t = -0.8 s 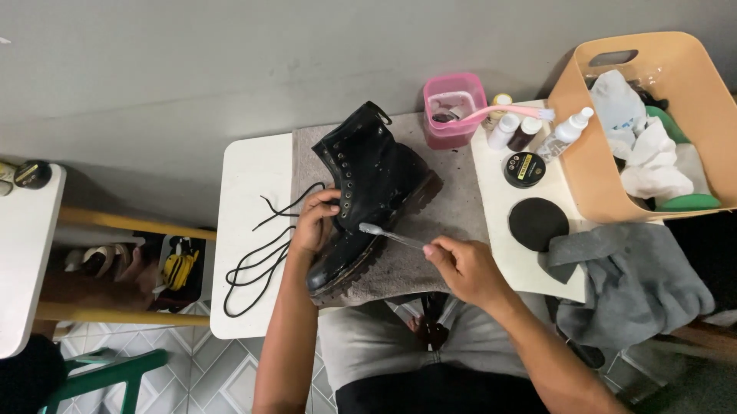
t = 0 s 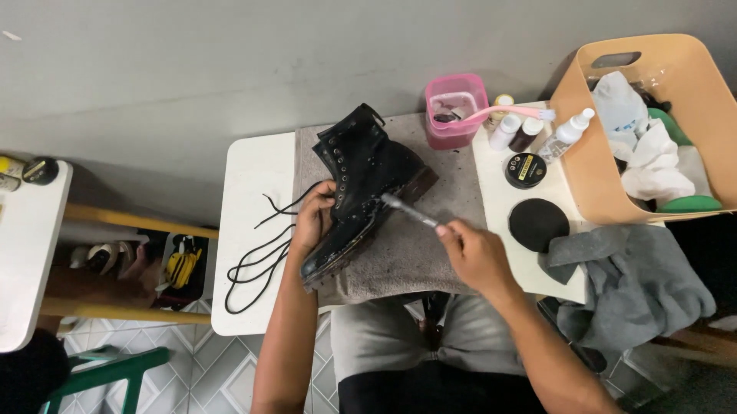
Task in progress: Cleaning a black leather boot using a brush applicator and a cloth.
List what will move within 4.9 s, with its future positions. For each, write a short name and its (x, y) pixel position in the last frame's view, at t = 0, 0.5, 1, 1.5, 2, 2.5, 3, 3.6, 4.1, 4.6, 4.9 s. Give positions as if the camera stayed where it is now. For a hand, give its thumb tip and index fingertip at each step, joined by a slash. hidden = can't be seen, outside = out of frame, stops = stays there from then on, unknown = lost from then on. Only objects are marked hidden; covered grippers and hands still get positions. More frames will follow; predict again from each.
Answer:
black leather boot: (368, 190) (370, 187) (372, 189) (370, 185) (374, 187) (375, 188) (382, 194) (386, 198) (386, 198) (381, 196) (380, 194)
grey toothbrush applicator: (420, 216) (447, 187) (438, 196) (395, 253) (388, 267) (382, 267) (390, 263) (372, 294) (373, 280) (381, 283) (382, 285)
left hand: (333, 205)/(347, 193) (335, 205)/(349, 191) (335, 207)/(348, 191) (336, 208)/(349, 191) (339, 210)/(348, 192) (343, 211)/(351, 191) (353, 217)/(357, 199) (358, 219)/(359, 203) (358, 219)/(359, 203) (354, 213)/(355, 198) (351, 212)/(354, 197)
right hand: (438, 230)/(445, 242) (457, 205)/(460, 216) (456, 208)/(456, 222) (424, 259)/(425, 271) (416, 269)/(426, 289) (411, 268)/(424, 286) (409, 279)/(426, 299) (404, 279)/(425, 310) (397, 285)/(422, 306) (405, 288)/(417, 307) (405, 290)/(419, 305)

